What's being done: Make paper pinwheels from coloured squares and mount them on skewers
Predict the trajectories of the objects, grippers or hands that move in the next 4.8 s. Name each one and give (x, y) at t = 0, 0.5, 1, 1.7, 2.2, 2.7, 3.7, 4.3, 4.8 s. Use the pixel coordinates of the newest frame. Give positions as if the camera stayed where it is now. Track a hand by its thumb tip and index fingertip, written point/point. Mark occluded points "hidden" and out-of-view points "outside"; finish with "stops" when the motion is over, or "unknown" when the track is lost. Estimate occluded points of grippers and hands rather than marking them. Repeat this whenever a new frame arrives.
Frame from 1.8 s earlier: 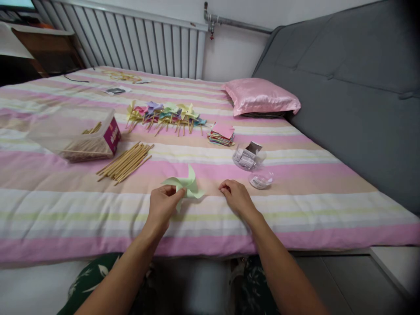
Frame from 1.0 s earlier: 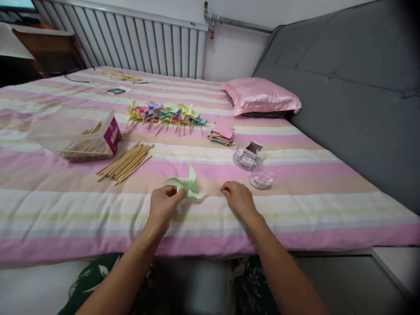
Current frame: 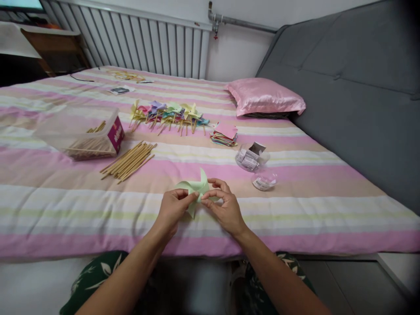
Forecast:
left hand: (201, 193)/(193, 203) (202, 195)/(192, 206) (202, 194)/(188, 208) (202, 196)/(193, 207) (204, 197)/(201, 203) (204, 196)/(200, 204) (201, 197)/(188, 211) (203, 197)/(195, 210) (207, 198)/(202, 206)

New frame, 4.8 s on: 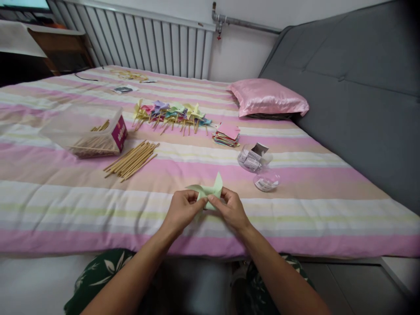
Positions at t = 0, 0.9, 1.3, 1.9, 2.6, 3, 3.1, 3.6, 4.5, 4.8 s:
light green paper pinwheel: (209, 192) (214, 192) (213, 195) (213, 195) (214, 193) (238, 179) (241, 178) (239, 180) (211, 200) (210, 198)
wooden skewer: hidden hidden hidden hidden (152, 156) (200, 187) (201, 186) (205, 183) (205, 189) (205, 190)
left hand: (210, 198)/(205, 206) (179, 175)/(180, 177) (140, 168)/(142, 164) (133, 167)/(134, 167) (141, 165)/(140, 166) (186, 192)/(185, 191) (190, 192)/(189, 189) (194, 187)/(196, 189) (187, 192)/(186, 195) (187, 193)/(186, 197)
right hand: (210, 196)/(207, 194) (213, 195)/(212, 191) (213, 196)/(211, 194) (213, 197)/(211, 194) (214, 196)/(212, 193) (237, 182)/(239, 182) (240, 181)/(241, 180) (237, 182)/(238, 180) (221, 199)/(217, 196) (222, 197)/(218, 195)

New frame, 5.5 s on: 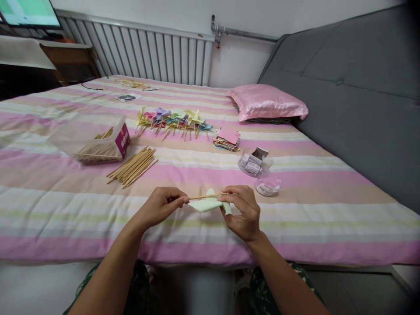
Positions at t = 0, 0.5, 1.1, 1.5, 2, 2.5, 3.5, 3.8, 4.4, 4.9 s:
left hand: (189, 198)/(183, 208) (188, 197)/(186, 205) (189, 198)/(189, 201) (189, 198)/(188, 202) (189, 199)/(188, 203) (189, 198)/(188, 202) (189, 199)/(187, 203) (189, 199)/(187, 204) (189, 200)/(188, 205) (191, 201)/(190, 207)
right hand: (223, 203)/(219, 201) (220, 204)/(218, 201) (221, 203)/(219, 199) (220, 203)/(218, 199) (220, 203)/(218, 199) (222, 201)/(219, 198) (223, 199)/(219, 197) (223, 199)/(219, 198) (224, 200)/(224, 199) (224, 197)/(231, 196)

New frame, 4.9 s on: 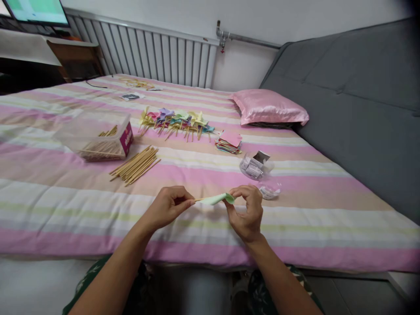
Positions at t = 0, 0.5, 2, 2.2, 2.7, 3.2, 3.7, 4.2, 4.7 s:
light green paper pinwheel: (218, 199) (222, 194) (230, 170) (227, 176) (235, 176) (235, 175) (233, 174) (233, 175) (240, 177)
wooden skewer: (207, 199) (211, 200) (224, 190) (222, 184) (227, 189) (228, 190) (227, 189) (227, 189) (225, 185)
left hand: (195, 201)/(192, 207) (200, 202)/(198, 207) (229, 210)/(227, 215) (228, 208)/(223, 213) (225, 212)/(224, 216) (225, 213)/(224, 216) (225, 213)/(224, 215) (225, 213)/(225, 216) (208, 203)/(212, 200)
right hand: (227, 198)/(234, 197) (228, 195)/(234, 188) (223, 192)/(218, 193) (224, 193)/(228, 191) (242, 185)/(242, 184) (242, 185)/(241, 184) (237, 186)/(235, 186) (237, 186)/(235, 185) (257, 180)/(250, 173)

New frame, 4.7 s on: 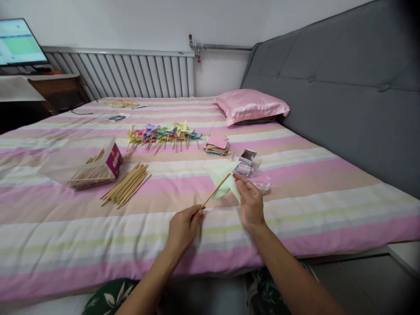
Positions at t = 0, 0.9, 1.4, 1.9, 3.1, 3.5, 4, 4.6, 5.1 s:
light green paper pinwheel: (226, 180) (229, 180) (229, 177) (211, 174) (225, 181) (228, 183) (230, 184) stops
wooden skewer: (215, 191) (217, 192) (218, 191) (208, 197) (216, 202) (218, 203) stops
small metal pin: hidden hidden hidden (211, 172) (225, 181) (228, 183) hidden hidden hidden
left hand: (200, 211)/(205, 208) (200, 212)/(204, 206) (202, 212)/(206, 207) (210, 211)/(214, 212) (212, 217)/(218, 221) (213, 218)/(218, 222) stops
right hand: (240, 182)/(235, 175) (232, 184)/(232, 185) (230, 187)/(230, 188) (240, 182)/(235, 177) (231, 185)/(231, 187) (233, 184)/(231, 183) (230, 186)/(230, 183) stops

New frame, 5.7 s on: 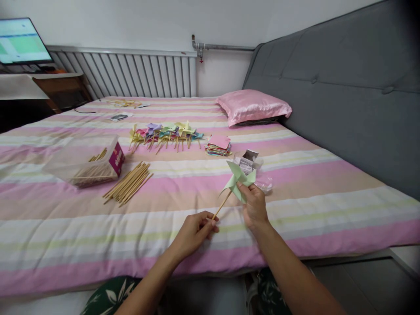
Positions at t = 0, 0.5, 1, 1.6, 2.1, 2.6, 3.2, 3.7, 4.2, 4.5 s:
light green paper pinwheel: (238, 181) (228, 174) (216, 167) (223, 169) (214, 166) (223, 171) (227, 175) (219, 169) (215, 176) (218, 180)
wooden skewer: (224, 202) (218, 197) (211, 191) (215, 189) (207, 190) (214, 195) (218, 197) (207, 191) (196, 188) (198, 190)
small metal pin: hidden (228, 174) (216, 167) (223, 169) (213, 166) (223, 171) (228, 175) (218, 169) (215, 175) (219, 180)
left hand: (217, 221)/(219, 223) (213, 215)/(216, 221) (210, 211)/(212, 216) (212, 213)/(212, 217) (208, 210)/(210, 216) (212, 215)/(214, 220) (213, 218)/(216, 227) (201, 208)/(205, 209) (182, 202)/(185, 198) (182, 202)/(185, 198)
right hand: (237, 183)/(238, 182) (243, 180)/(235, 178) (209, 203)/(208, 200) (209, 202)/(208, 205) (218, 196)/(228, 182) (224, 191)/(226, 185) (224, 192)/(222, 181) (235, 188)/(240, 179) (224, 191)/(228, 180) (222, 192)/(225, 189)

